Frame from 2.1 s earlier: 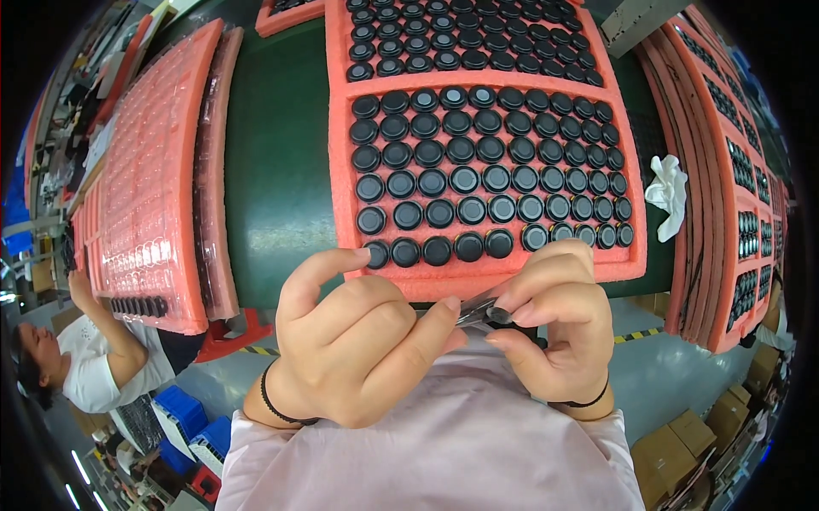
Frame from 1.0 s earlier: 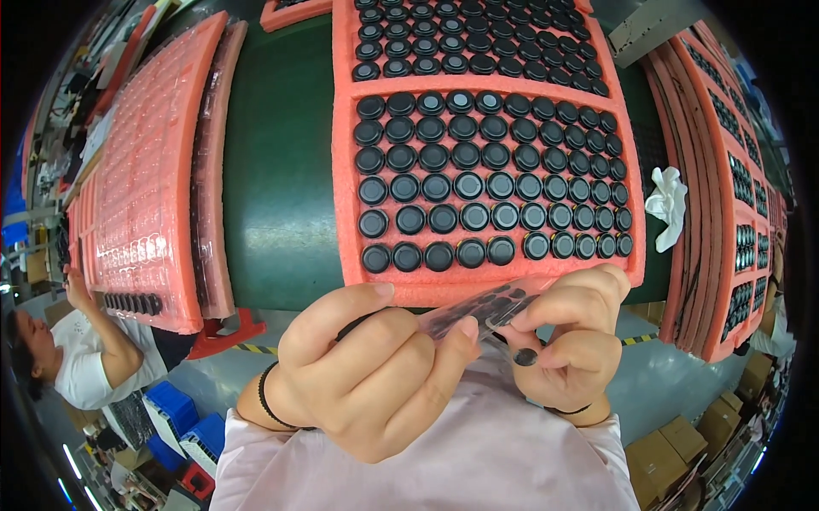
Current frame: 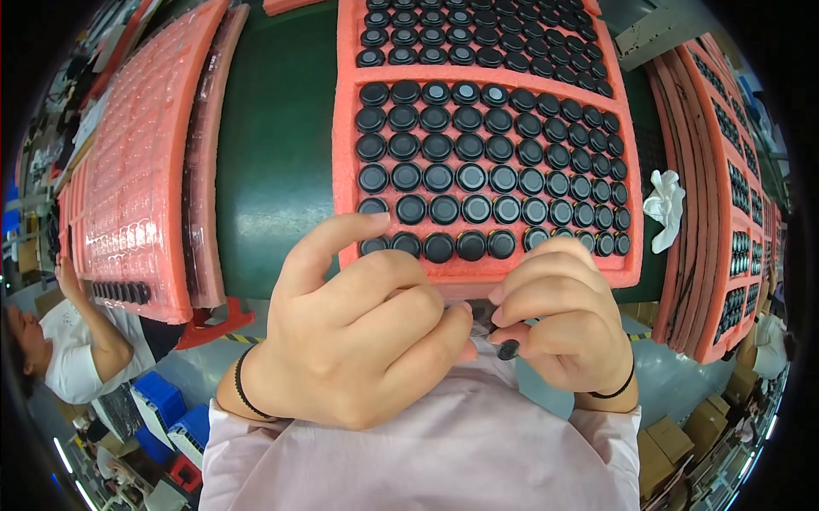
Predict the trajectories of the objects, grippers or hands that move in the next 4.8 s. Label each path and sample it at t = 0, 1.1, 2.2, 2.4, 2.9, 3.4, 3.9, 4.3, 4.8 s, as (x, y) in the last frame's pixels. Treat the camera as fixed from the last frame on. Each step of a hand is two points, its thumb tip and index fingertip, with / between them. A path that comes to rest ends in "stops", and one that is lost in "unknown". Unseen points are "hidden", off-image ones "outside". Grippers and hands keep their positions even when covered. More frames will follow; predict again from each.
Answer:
clear sheet of black dot stickers: (479, 314) (473, 318) (392, 159) (402, 136) (426, 114) (427, 120) (422, 122) (422, 122) (438, 122)
round black sticker: (508, 349) (490, 346) (431, 44) (425, 49) (428, 59) (428, 58) (424, 56) (423, 55) (446, 39)
left hand: (467, 351)/(453, 312) (455, 351)/(441, 307) (408, 128)/(403, 97) (410, 121)/(401, 95) (423, 110)/(404, 97) (425, 110)/(409, 96) (422, 112)/(408, 96) (422, 113)/(411, 93) (431, 108)/(422, 88)
right hand: (487, 332)/(528, 340) (501, 349)/(513, 344) (440, 63)/(441, 42) (432, 64)/(431, 45) (443, 68)/(436, 48) (440, 64)/(440, 46) (435, 64)/(436, 45) (437, 63)/(435, 43) (467, 50)/(462, 32)

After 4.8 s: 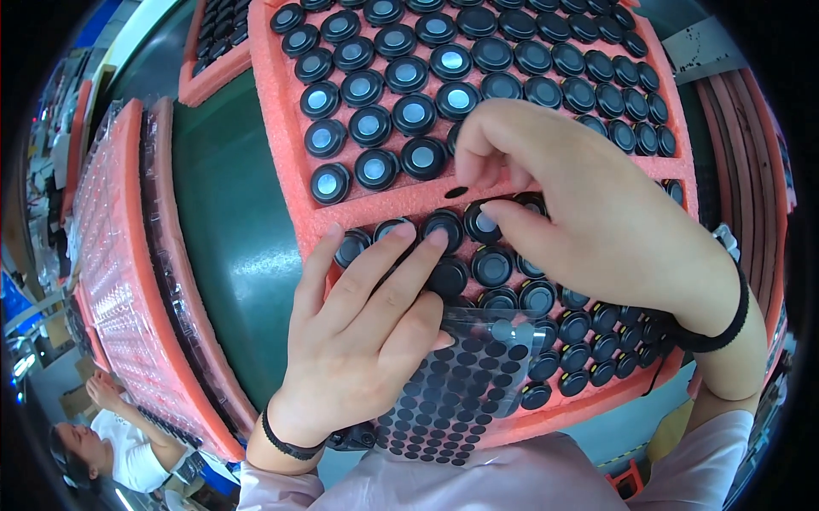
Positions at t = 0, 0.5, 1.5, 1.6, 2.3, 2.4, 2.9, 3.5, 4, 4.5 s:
clear sheet of black dot stickers: (458, 386) (499, 391) hidden hidden (486, 393) (489, 395) (471, 439) (458, 453) stops
round black sticker: (456, 192) (484, 212) (480, 214) (481, 215) (485, 216) stops
left hand: (445, 334)/(427, 302) (474, 333)/(461, 317) unknown
right hand: (497, 199)/(486, 173) (515, 201)/(529, 189) (512, 201)/(522, 190) (511, 201)/(524, 190) (549, 261)/(520, 219) (547, 264)/(512, 220) (538, 386)/(539, 346) (509, 395)/(512, 383) (508, 380)/(509, 373) (503, 379)/(511, 371)

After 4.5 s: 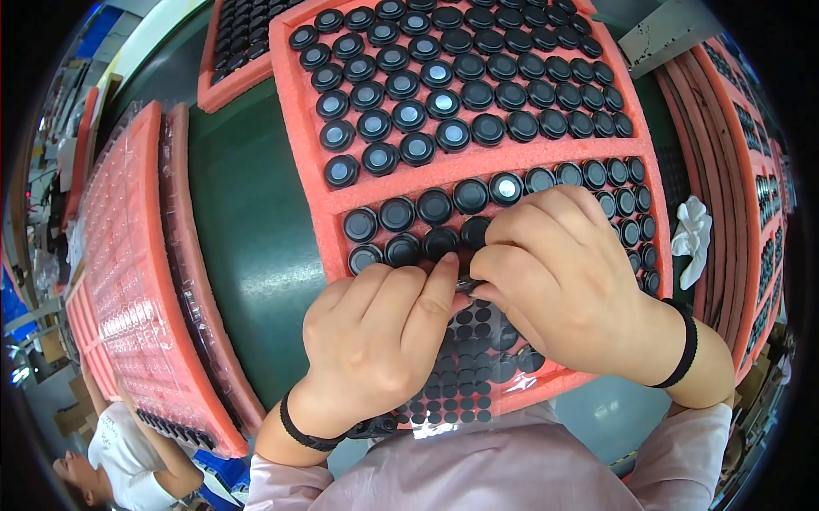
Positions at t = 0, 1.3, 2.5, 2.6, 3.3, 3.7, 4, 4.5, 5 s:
pink foam tray of black round parts: (479, 161) (479, 161) (479, 161) (479, 161) (479, 161) (479, 161) (479, 161) (479, 161) (533, 161)
clear sheet of black dot stickers: (466, 358) (517, 328) hidden hidden (506, 342) (506, 349) (515, 427) outside (365, 455)
left hand: (447, 293)/(447, 256) (517, 283)/(513, 245) unknown
right hand: (491, 291)/(494, 270) (526, 170)/(534, 161) (527, 170)/(533, 160) (527, 170)/(533, 160) (564, 199)/(547, 176) (548, 231)/(538, 212) (577, 235)/(553, 203) (596, 328)/(573, 291) (702, 322)/(713, 268)

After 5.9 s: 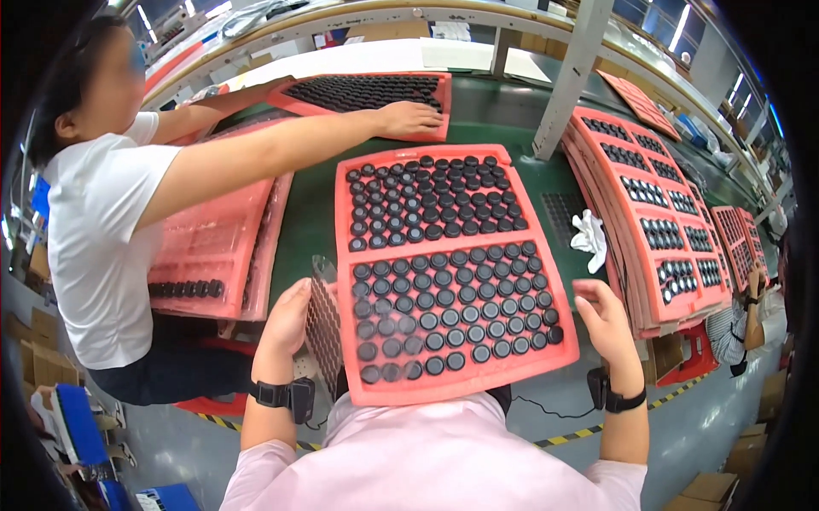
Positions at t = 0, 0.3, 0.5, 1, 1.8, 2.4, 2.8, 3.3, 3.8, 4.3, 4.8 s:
pink foam tray of black round parts: (445, 245) (445, 245) (453, 249) (449, 249) (372, 241) (385, 141) (405, 167) (361, 139) stops
clear sheet of black dot stickers: (328, 326) (331, 336) (350, 336) (279, 345) (234, 262) (280, 155) (280, 168) (262, 142) (260, 149) (272, 145) (273, 147)
left hand: (308, 281)/(324, 291) (309, 286)/(328, 294) (309, 293)/(332, 297) (278, 304)/(301, 311) (226, 226)/(244, 234) (282, 124)/(295, 125) (292, 139)/(305, 143) (263, 133)/(265, 132) (264, 148)/(270, 140) stops
right hand: (574, 305)/(573, 292) (524, 410)/(512, 399) (506, 393)/(490, 373) (527, 392)/(520, 354) (415, 362)/(436, 316) (411, 116)/(420, 118) (457, 147)/(462, 150) (311, 112)/(322, 104) (264, 154)/(277, 143) (272, 148)/(281, 141) (275, 155)/(277, 144)

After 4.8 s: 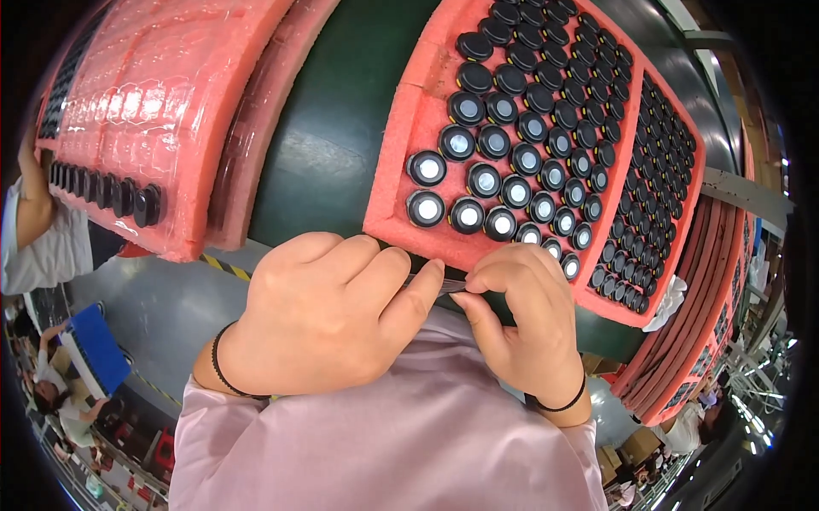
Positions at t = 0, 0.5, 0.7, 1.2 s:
clear sheet of black dot stickers: (448, 287) (452, 287) (450, 288) (446, 304)
left hand: (394, 305)/(420, 268) (397, 298)/(418, 263) (393, 295)/(405, 264) (412, 313)/(409, 282)

